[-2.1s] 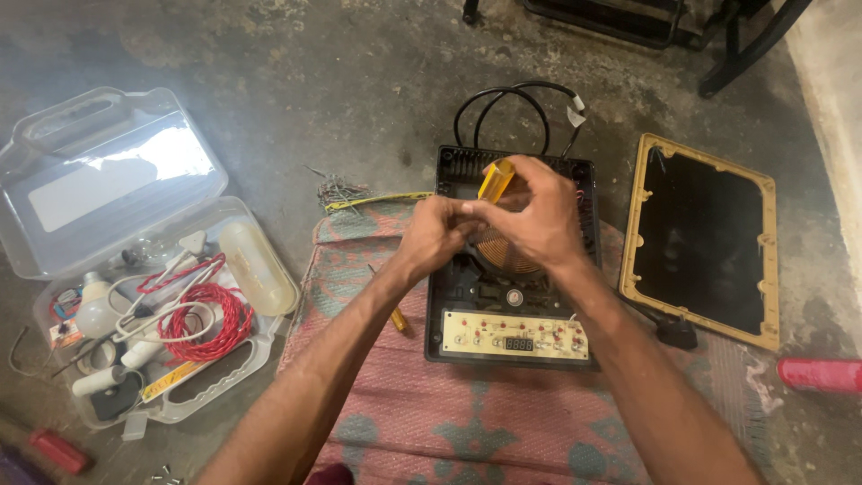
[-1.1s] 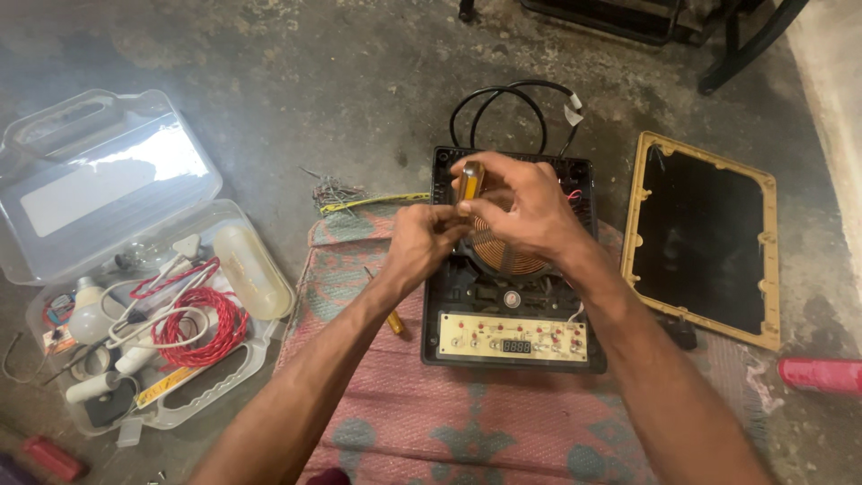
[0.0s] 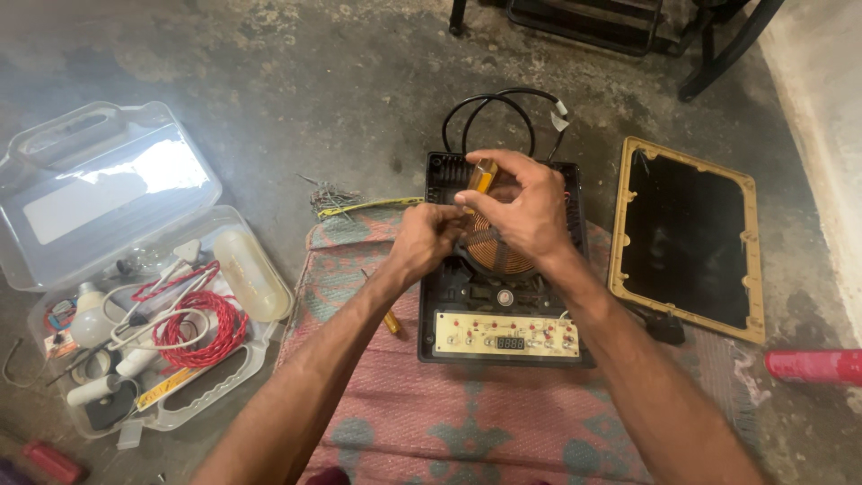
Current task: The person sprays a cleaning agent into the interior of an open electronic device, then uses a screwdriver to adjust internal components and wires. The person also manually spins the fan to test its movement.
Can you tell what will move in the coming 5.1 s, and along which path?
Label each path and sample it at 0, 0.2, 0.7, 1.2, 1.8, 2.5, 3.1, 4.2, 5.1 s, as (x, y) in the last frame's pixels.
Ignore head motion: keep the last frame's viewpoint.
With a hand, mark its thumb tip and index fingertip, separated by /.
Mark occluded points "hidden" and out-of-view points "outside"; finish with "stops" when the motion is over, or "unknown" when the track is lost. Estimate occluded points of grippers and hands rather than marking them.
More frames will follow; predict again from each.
large yellow-handled screwdriver: (481, 187) (472, 188) (477, 194) (465, 192) (460, 184) (472, 179) (447, 160) (355, 218) (355, 218)
left hand: (461, 224)/(468, 217) (457, 225)/(468, 219) (460, 231)/(463, 225) (448, 229)/(447, 232) (455, 225)/(457, 224) (455, 218)/(462, 216) (450, 208)/(458, 192) (422, 195)/(424, 192) (523, 159)/(520, 153)
right hand: (462, 197)/(470, 157) (466, 199)/(463, 151) (454, 202)/(459, 145) (440, 207)/(455, 138) (457, 194)/(462, 153) (459, 204)/(463, 170) (580, 149)/(576, 147) (520, 147)/(518, 139) (540, 155)/(540, 164)

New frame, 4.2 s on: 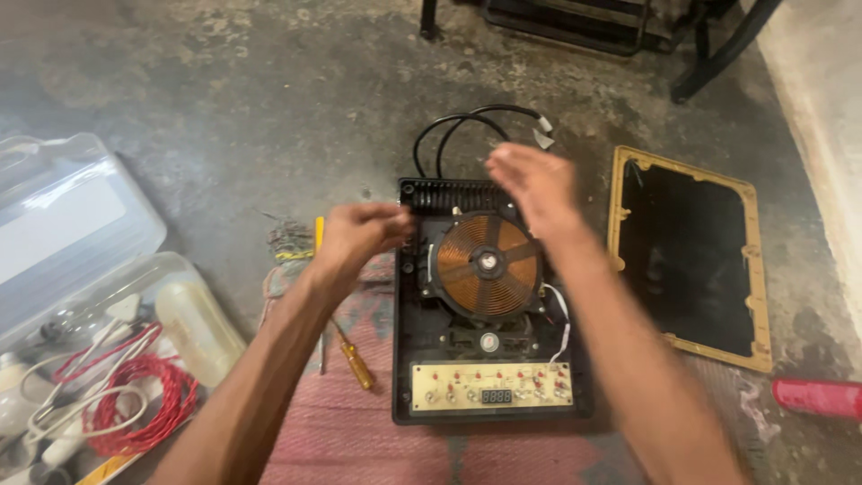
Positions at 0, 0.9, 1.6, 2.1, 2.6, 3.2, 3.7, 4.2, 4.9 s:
large yellow-handled screwdriver: (319, 242) (319, 242) (319, 242) (319, 242) (319, 242) (319, 242) (319, 242) (319, 242) (315, 272)
black power cord with white tag: (482, 109) (489, 96) (510, 78) (523, 76) (547, 74) (552, 99) (540, 110) stops
left hand: (399, 219)/(402, 213) (510, 171)/(507, 164) (511, 171)/(513, 159) (535, 166)/(533, 159) (560, 157)/(569, 148) (544, 168)/(558, 159) (501, 147)/(514, 116) (375, 166)/(383, 151) (330, 246)/(318, 235)
right hand: (506, 160)/(503, 151) (529, 164)/(529, 173) (571, 149)/(574, 153) (577, 148)/(580, 154) (609, 149)/(612, 154) (608, 178)/(606, 182) (624, 164)/(624, 163) (552, 158)/(531, 158) (430, 193)/(418, 201)

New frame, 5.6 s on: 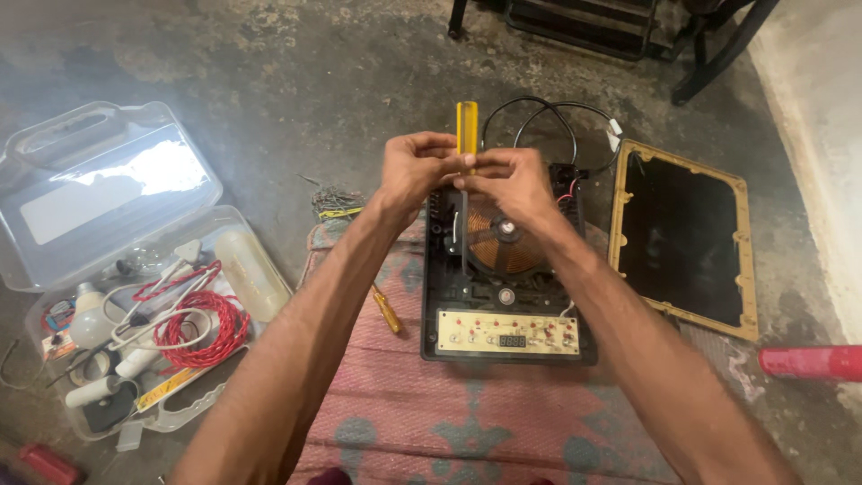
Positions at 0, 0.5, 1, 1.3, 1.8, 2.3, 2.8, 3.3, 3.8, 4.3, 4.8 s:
large yellow-handled screwdriver: (466, 155) (488, 166) (481, 172) (482, 173) (484, 171) (492, 166) (490, 165) (494, 165) (492, 170) stops
left hand: (467, 160)/(459, 143) (477, 165)/(477, 152) (470, 171)/(470, 159) (470, 172)/(470, 158) (481, 179)/(488, 145) (495, 176)/(501, 141) (490, 174)/(485, 142) (488, 170)/(494, 142) (494, 184)/(501, 153) (493, 185)/(492, 161) (482, 180)/(495, 155)
right hand: (462, 180)/(463, 165) (480, 187)/(477, 163) (471, 195)/(472, 172) (470, 195)/(472, 172) (473, 199)/(467, 182) (468, 200)/(476, 183) (463, 213)/(474, 196) (467, 206)/(469, 185) (466, 211)/(472, 199) (458, 215)/(465, 203) (467, 212)/(467, 196)

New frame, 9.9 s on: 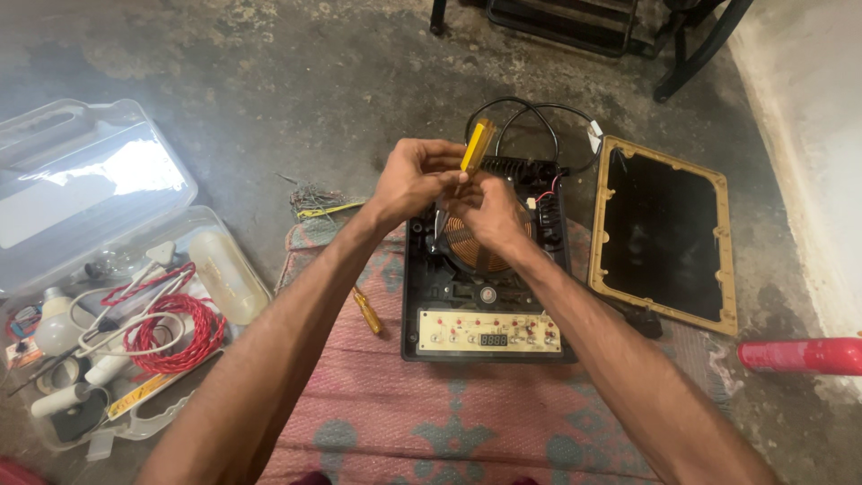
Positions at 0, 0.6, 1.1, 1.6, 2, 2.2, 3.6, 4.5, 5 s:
large yellow-handled screwdriver: (470, 163) (475, 155) (440, 168) (354, 191) (339, 195) (339, 197) (349, 195) (435, 189) (552, 207)
left hand: (462, 177)/(470, 150) (466, 163)/(469, 134) (320, 177)/(320, 175) (283, 193)/(290, 183) (275, 188)/(281, 183) (275, 188)/(281, 185) (265, 180)/(262, 178) (360, 175)/(363, 162) (448, 199)/(455, 190)
right hand: (445, 207)/(447, 186) (451, 191)/(451, 172) (410, 172)/(420, 165) (338, 192)/(341, 182) (322, 198)/(326, 185) (322, 199)/(326, 188) (332, 200)/(335, 188) (419, 193)/(422, 181) (537, 207)/(545, 200)

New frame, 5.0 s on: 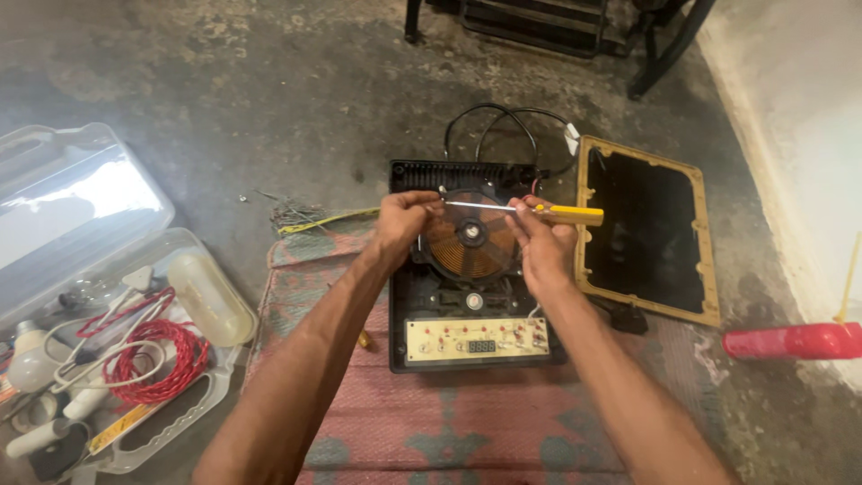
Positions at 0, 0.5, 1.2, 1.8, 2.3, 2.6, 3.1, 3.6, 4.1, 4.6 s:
large yellow-handled screwdriver: (536, 209) (597, 236) (585, 226) (581, 224) (556, 217) (553, 218) (551, 220) (554, 220) (548, 213) (554, 220)
left hand: (433, 206)/(440, 197) (478, 257)/(488, 249) (480, 259)/(487, 253) (482, 257)/(489, 251) (504, 261)/(519, 250) (517, 257)/(527, 246) (520, 253)/(529, 250) (522, 256)/(526, 250) (517, 260)/(524, 251) (516, 258)/(520, 254)
right hand: (521, 209)/(529, 202) (579, 230)/(587, 226) (568, 224)/(580, 216) (561, 224)/(572, 216) (538, 230)/(549, 219) (535, 231)/(542, 221) (533, 234)/(539, 223) (536, 237)/(534, 222) (526, 242)/(535, 228) (533, 243)/(533, 234)

